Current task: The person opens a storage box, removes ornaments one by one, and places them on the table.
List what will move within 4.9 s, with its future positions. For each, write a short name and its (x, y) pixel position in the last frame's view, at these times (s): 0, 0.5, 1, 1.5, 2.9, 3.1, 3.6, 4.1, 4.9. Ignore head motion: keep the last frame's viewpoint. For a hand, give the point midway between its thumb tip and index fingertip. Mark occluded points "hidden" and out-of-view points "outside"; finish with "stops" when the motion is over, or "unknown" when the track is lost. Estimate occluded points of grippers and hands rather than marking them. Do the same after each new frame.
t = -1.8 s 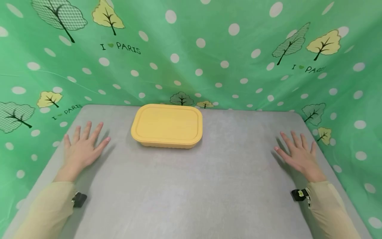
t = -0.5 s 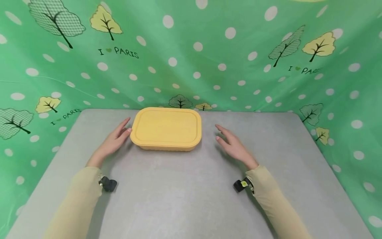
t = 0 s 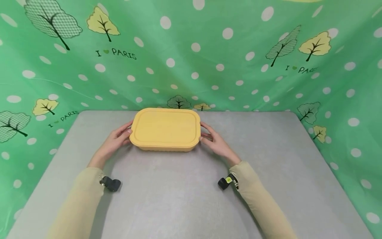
yellow box lid: (165, 128) (167, 124) (166, 124) (165, 124) (162, 161) (161, 166) (160, 173) (161, 174) (161, 176)
left hand: (129, 125) (130, 121) (130, 123) (127, 124) (122, 152) (121, 156) (120, 161) (124, 162) (124, 146)
right hand: (198, 130) (198, 126) (197, 125) (197, 124) (197, 152) (196, 156) (194, 161) (193, 162) (198, 163)

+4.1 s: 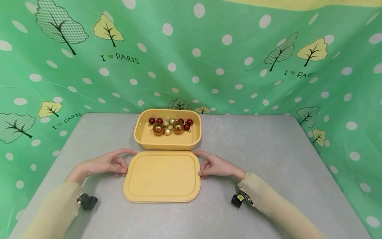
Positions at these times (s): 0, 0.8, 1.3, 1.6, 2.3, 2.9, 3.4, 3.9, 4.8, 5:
left hand: (126, 163) (126, 148) (135, 127) (142, 126) stops
right hand: (193, 164) (199, 165) (201, 164) (201, 163) (196, 147) (184, 134) (168, 134) (157, 127) (154, 132) (154, 132)

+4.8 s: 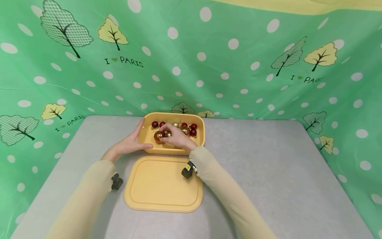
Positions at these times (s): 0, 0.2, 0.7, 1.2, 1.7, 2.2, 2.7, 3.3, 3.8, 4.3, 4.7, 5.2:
large gold ball ornament: (159, 137) (159, 139) (159, 135) (162, 135) (167, 131) (184, 136) (207, 139) (220, 149) stops
right hand: (157, 136) (157, 136) (156, 133) (160, 132) (166, 128) (180, 134) (204, 137) (217, 148) (216, 149) (217, 145) (217, 140) (216, 140)

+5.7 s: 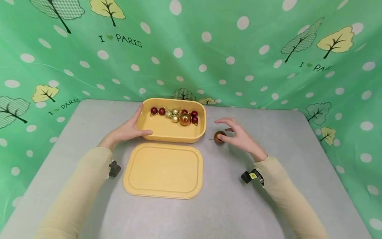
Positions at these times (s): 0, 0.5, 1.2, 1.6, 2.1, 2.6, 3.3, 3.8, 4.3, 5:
small red ball ornament: (195, 120) (195, 120) (195, 120) (192, 119) (186, 121) (182, 118) (195, 117) (204, 120) (219, 126) (233, 131)
right hand: (214, 129) (203, 117) (191, 112) (189, 116) (180, 122) (178, 118) (193, 118) (203, 120) (217, 125) (232, 130)

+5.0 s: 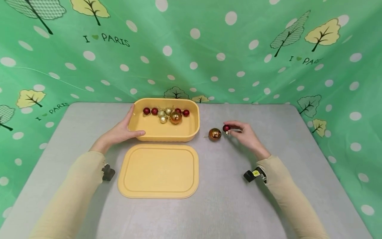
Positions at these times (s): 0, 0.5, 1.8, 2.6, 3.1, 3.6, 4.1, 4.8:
large gold ball ornament: (175, 118) (175, 118) (175, 118) (175, 118) (175, 118) (173, 121) (170, 125) (169, 122)
right hand: (226, 127) (223, 131) (214, 125) (187, 121) (172, 117) (166, 119) (167, 122) (168, 119)

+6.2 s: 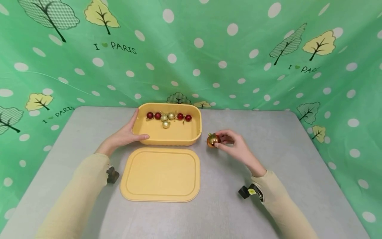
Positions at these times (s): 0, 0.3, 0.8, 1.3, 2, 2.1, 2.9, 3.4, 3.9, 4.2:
large gold ball ornament: (213, 141) (217, 148) (218, 154) (218, 153) (219, 153) (219, 153) (219, 153) (219, 153) hidden hidden
right hand: (214, 141) (217, 147) (220, 153) (220, 152) (226, 144) (227, 142) (209, 120) (194, 117) (175, 120) (165, 123)

